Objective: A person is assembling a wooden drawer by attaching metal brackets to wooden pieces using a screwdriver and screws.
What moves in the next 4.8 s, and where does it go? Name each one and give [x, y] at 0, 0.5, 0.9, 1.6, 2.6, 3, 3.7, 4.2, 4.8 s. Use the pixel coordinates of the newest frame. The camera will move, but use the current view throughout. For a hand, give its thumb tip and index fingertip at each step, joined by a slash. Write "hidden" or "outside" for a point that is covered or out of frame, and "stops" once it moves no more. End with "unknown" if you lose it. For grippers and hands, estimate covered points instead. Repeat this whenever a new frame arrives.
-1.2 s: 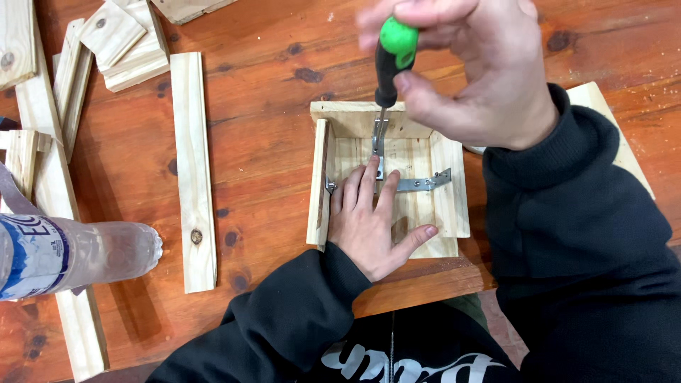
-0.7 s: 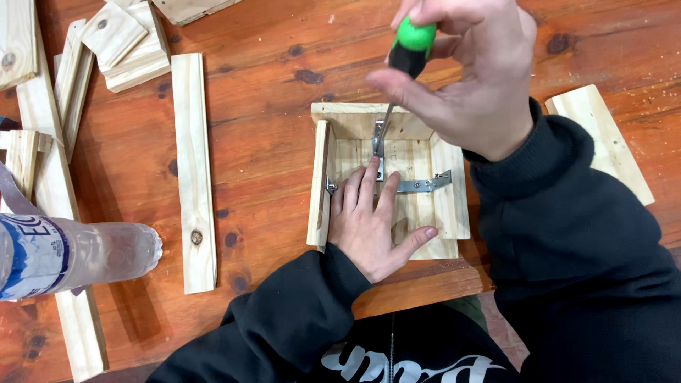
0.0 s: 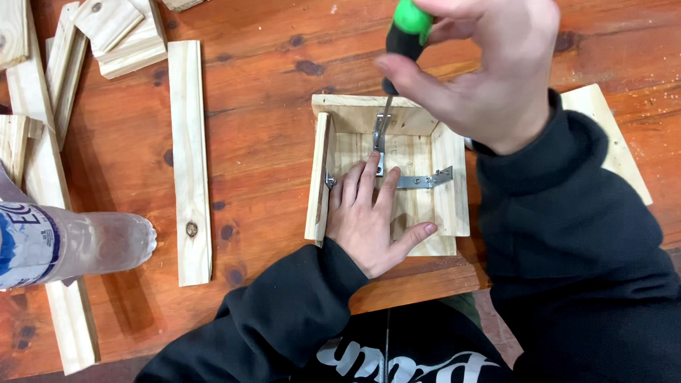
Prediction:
green and black screwdriver: [402, 51] [409, 61] [403, 66] [414, 69] [384, 69] [389, 73] [364, 79] outside [541, 227]
left hand: [433, 228]/[395, 170] [433, 229]/[396, 170] [434, 229]/[397, 172] [433, 229]/[397, 171] [433, 253]/[405, 171] [434, 251]/[405, 172] [434, 250]/[407, 172] [431, 245]/[403, 169] [429, 244]/[398, 172]
right hand: [385, 69]/[420, 12] [383, 69]/[419, 22] [372, 72]/[412, 30] [382, 68]/[414, 29] [360, 86]/[395, 28] [369, 86]/[397, 33] [346, 95]/[377, 41] [671, 146]/outside [528, 232]/[574, 262]

